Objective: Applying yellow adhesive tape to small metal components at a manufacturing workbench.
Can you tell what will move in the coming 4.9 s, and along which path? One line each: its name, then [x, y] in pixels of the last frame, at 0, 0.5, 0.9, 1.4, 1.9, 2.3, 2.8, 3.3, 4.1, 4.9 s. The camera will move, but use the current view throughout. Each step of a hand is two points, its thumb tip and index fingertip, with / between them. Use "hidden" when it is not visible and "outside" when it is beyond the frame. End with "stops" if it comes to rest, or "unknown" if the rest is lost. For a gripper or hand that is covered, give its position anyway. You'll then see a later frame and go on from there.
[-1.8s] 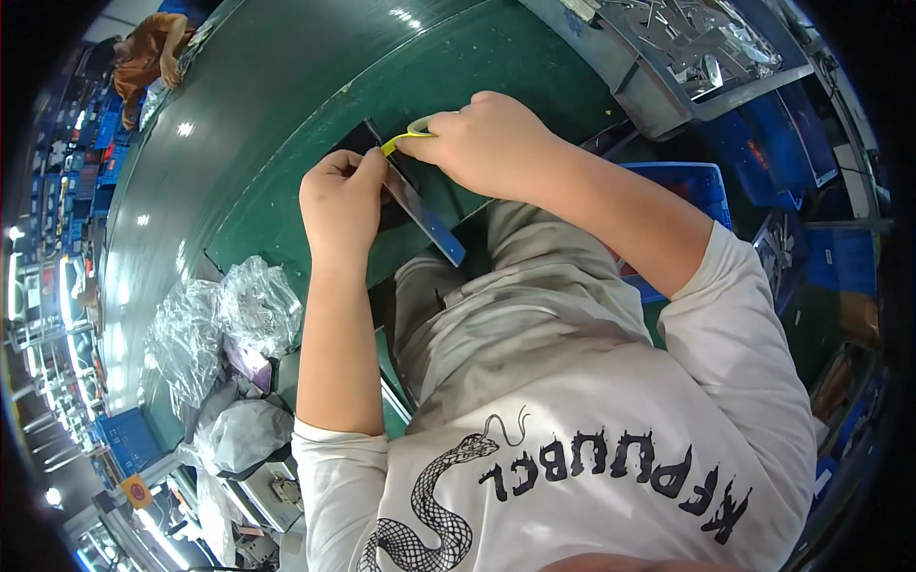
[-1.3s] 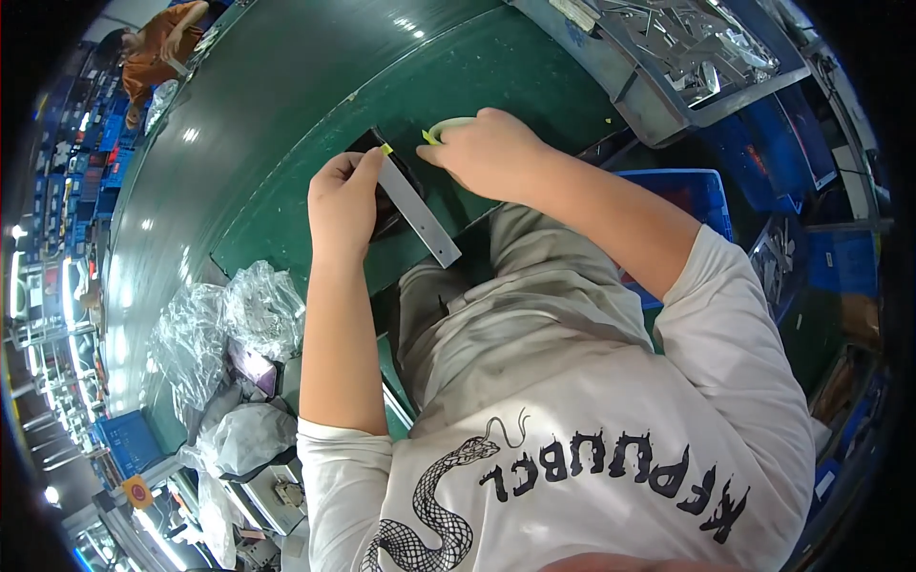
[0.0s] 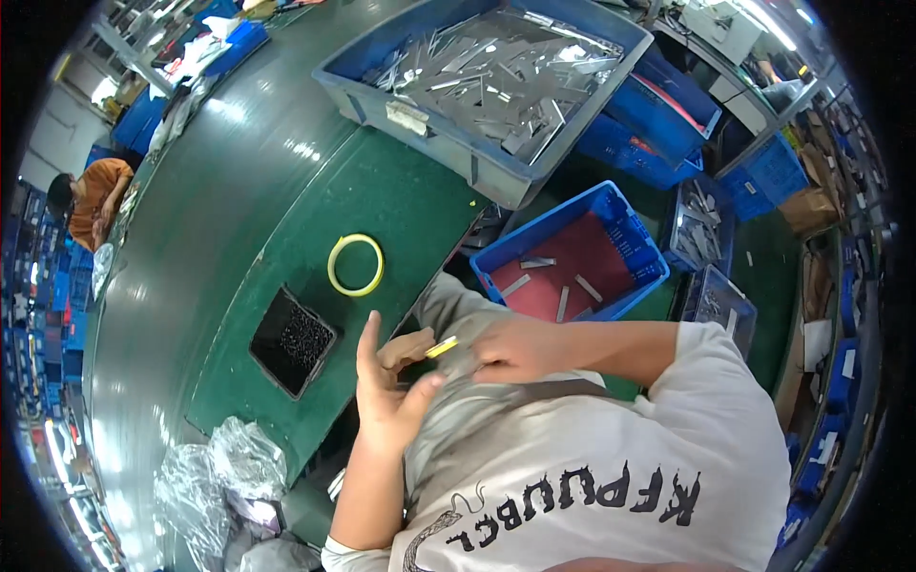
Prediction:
yellow tape roll: [355, 265] [355, 265] [355, 265] [355, 265] [355, 265] [396, 264] [402, 341] [395, 364] stops
flat metal strip: [458, 353] [527, 275] [527, 275] [527, 275] hidden hidden hidden hidden hidden hidden
flat metal strip: hidden hidden hidden [447, 220] [351, 404] [368, 405] [372, 385] [381, 390] [375, 395] [361, 419]
left hand: [433, 372]/[372, 315] [385, 390]/[344, 352] [402, 394]/[368, 353] [412, 400]/[387, 356] [332, 382]/[352, 378] [349, 374]/[362, 373] [369, 376]/[382, 378] [383, 387]/[388, 389] [384, 387]/[388, 402] [375, 398]/[363, 397]
right hand: [483, 382]/[495, 366] [543, 147]/[545, 137] [509, 128]/[519, 121] [489, 264]/[484, 252] [377, 306]/[379, 285] [396, 302]/[396, 273] [423, 349]/[421, 343] [418, 380]/[417, 368] [417, 396]/[414, 387] [410, 392]/[408, 380]

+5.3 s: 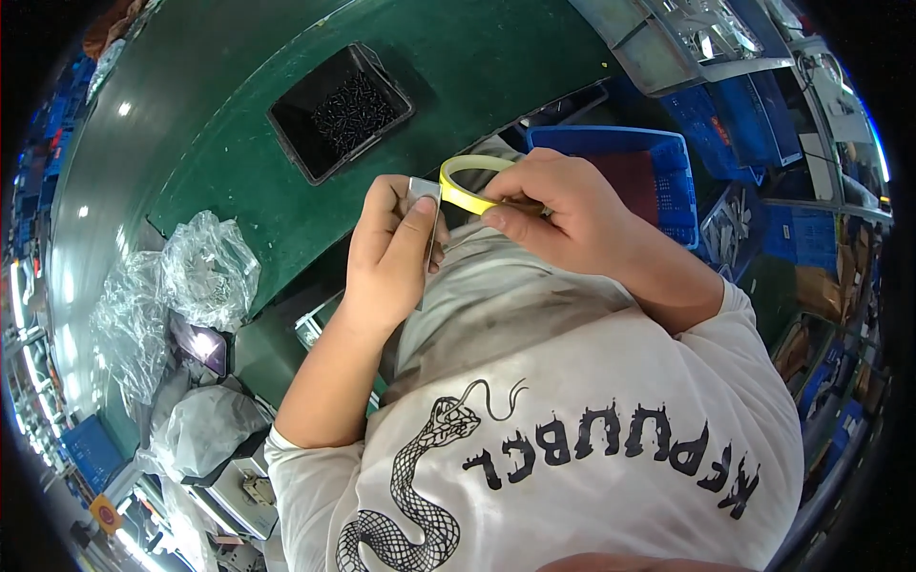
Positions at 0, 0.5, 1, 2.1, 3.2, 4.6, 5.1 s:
yellow tape roll: [481, 184] [481, 185] [473, 192] [485, 182] [479, 192] [491, 173] [430, 42]
flat metal strip: [424, 229] [426, 215] [419, 213] [424, 236] [421, 217] [427, 236] [395, 151]
left hand: [421, 197]/[429, 201] [434, 205]/[436, 199] [434, 201]/[434, 207] [423, 199]/[440, 188] [442, 218]/[426, 207] [419, 187]/[438, 203] [370, 75]/[364, 110]
right hand: [490, 224]/[487, 204] [490, 219]/[489, 202] [482, 230]/[482, 210] [492, 220]/[469, 193] [494, 220]/[465, 198] [501, 204]/[462, 187] [434, 74]/[397, 71]

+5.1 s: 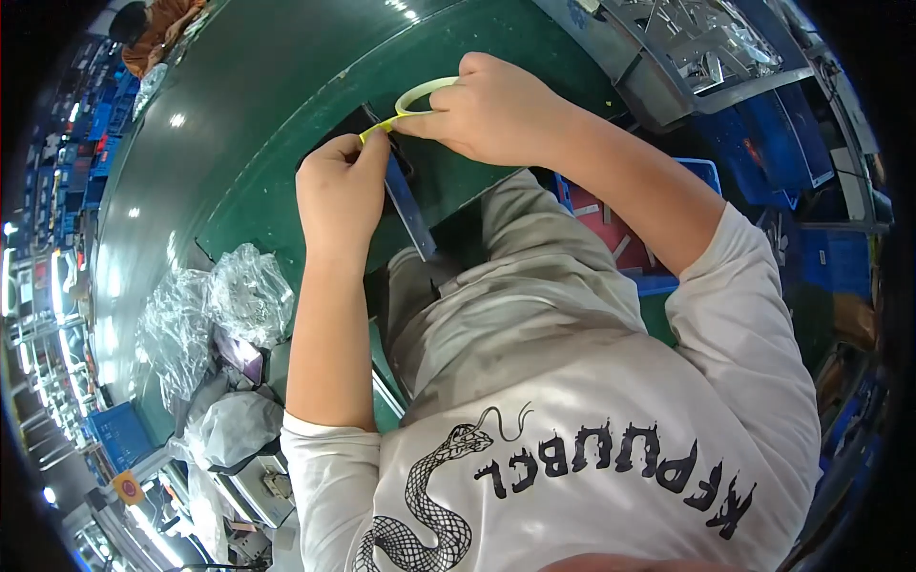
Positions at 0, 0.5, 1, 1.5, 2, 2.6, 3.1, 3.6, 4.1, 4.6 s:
yellow tape roll: [432, 100] [458, 120] [462, 123] [462, 123] [462, 123] [462, 123] [462, 123] [483, 124] [479, 222] [476, 231]
flat metal strip: [406, 203] [402, 194] [416, 278] [619, 237] [609, 210] hidden hidden hidden hidden hidden
flat metal strip: hidden hidden hidden hidden hidden [704, 11] [402, 243] [403, 242] [385, 276] [398, 280]
left hand: [379, 136]/[378, 166] [359, 152]/[382, 162] [374, 227]/[425, 236] [521, 278]/[510, 208] [467, 284]/[460, 236] [462, 273]/[469, 254] [397, 232]/[419, 227] [396, 228]/[420, 226] [437, 272]/[414, 266] [443, 281]/[421, 259]
right hand: [438, 131]/[404, 130] [470, 173]/[446, 155] [456, 310]/[444, 288] [600, 268]/[602, 254] [704, 63]/[699, 49] [698, 32]/[698, 23] [470, 301]/[450, 300] [489, 166]/[491, 156] [492, 283]/[485, 272] [489, 296]/[475, 282]

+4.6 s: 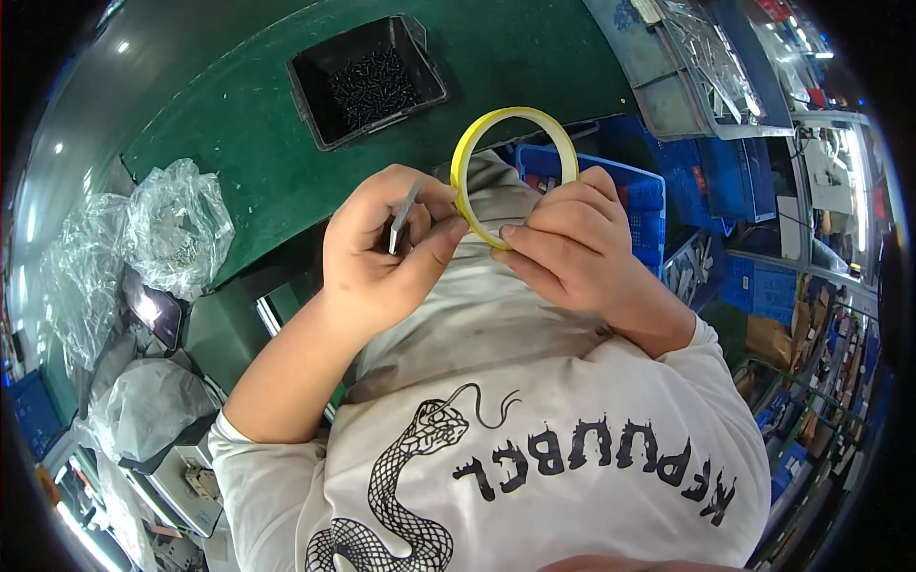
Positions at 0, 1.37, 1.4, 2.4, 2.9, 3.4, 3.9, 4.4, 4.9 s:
yellow tape roll: [515, 177] [509, 178] [510, 177] [508, 179] [504, 181] [497, 188] [499, 179] [502, 174] [508, 174]
flat metal strip: [402, 217] [393, 215] [394, 214] [389, 206] [416, 214] [429, 229] [425, 232] [457, 240] [433, 232]
left hand: [455, 228]/[446, 195] [434, 209]/[439, 193] [434, 210]/[439, 194] [435, 205]/[434, 187] [434, 208]/[424, 195] [435, 222]/[421, 204] [426, 229]/[428, 213] [452, 249]/[452, 231] [447, 237]/[446, 224]
right hand: [499, 255]/[507, 233] [496, 259]/[501, 234] [495, 259]/[500, 234] [490, 251]/[502, 232] [494, 252]/[494, 231] [491, 258]/[490, 241] [492, 249]/[492, 231] [487, 231]/[462, 210] [498, 202]/[488, 187]

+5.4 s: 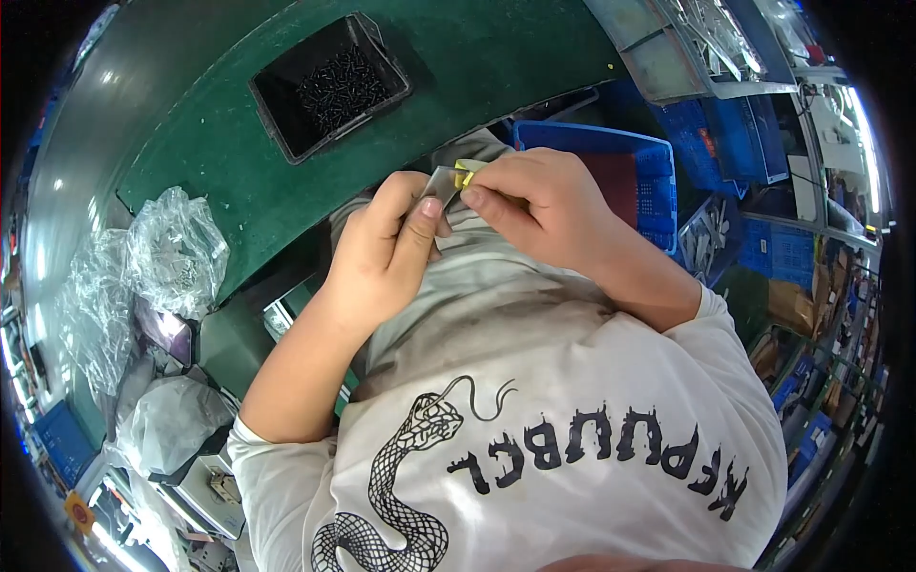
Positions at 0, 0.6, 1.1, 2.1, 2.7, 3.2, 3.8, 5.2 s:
yellow tape roll: [484, 174] [482, 167] [479, 168] [468, 162] [477, 164] [468, 173] [462, 165] [466, 147]
flat metal strip: [437, 197] [440, 198] [437, 200] [413, 195] [410, 213] [406, 203] [410, 182] [401, 219]
left hand: [434, 200]/[439, 201] [439, 204]/[442, 203] [443, 209]/[444, 204] [416, 190]/[412, 150] [413, 183]/[412, 150] [447, 214]/[425, 200] [418, 189]/[403, 152] [402, 167]/[407, 175]
right hand: [469, 200]/[476, 193] [470, 191]/[478, 185] [459, 193]/[471, 183] [485, 204]/[455, 175] [496, 194]/[457, 161] [482, 199]/[447, 170] [477, 198]/[435, 168] [482, 185]/[432, 168]

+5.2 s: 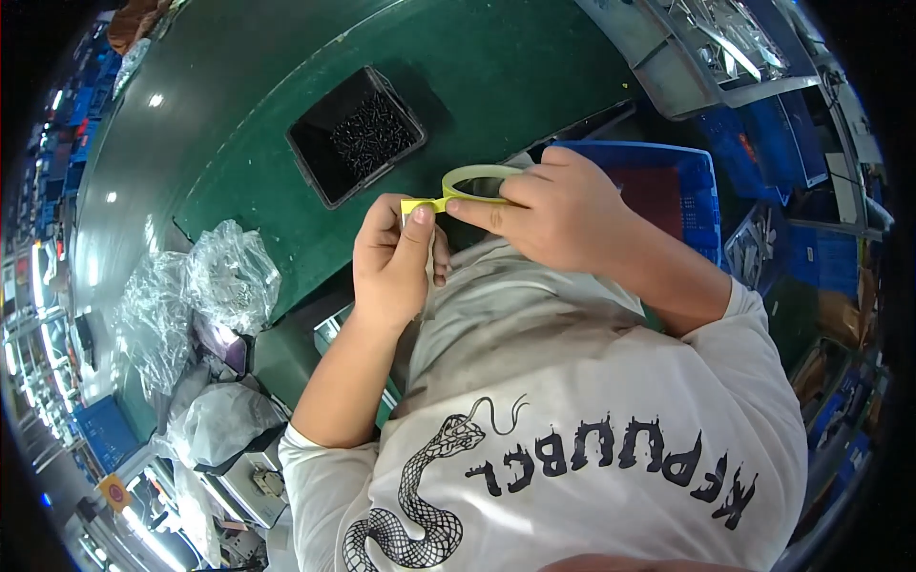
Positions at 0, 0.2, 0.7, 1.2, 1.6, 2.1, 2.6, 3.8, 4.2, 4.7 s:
yellow tape roll: [484, 186] [476, 135] [426, 76] [465, 79] [476, 87] [476, 87] [476, 87] [476, 87] [476, 87] [491, 108]
flat metal strip: [426, 255] [426, 242] [414, 168] [408, 166] [404, 231] [440, 240] [623, 194] hidden hidden hidden
flat metal strip: hidden hidden hidden hidden hidden hidden hidden [596, 171] [425, 236] [415, 220]
left hand: [425, 208]/[431, 215] [406, 167]/[414, 184] [375, 95]/[383, 114] [369, 98]/[379, 115] [348, 158]/[385, 159] [386, 189]/[453, 210] [498, 258]/[481, 185] [479, 264]/[471, 207] [401, 214]/[434, 187] [427, 211]/[434, 210]
right hand: [501, 220]/[451, 208] [499, 171]/[444, 164] [445, 91]/[405, 90] [458, 116]/[431, 106] [486, 225]/[472, 188] [449, 303]/[446, 293] [623, 221]/[623, 190] [583, 165]/[605, 132] [462, 203]/[453, 163] [506, 144]/[508, 133]

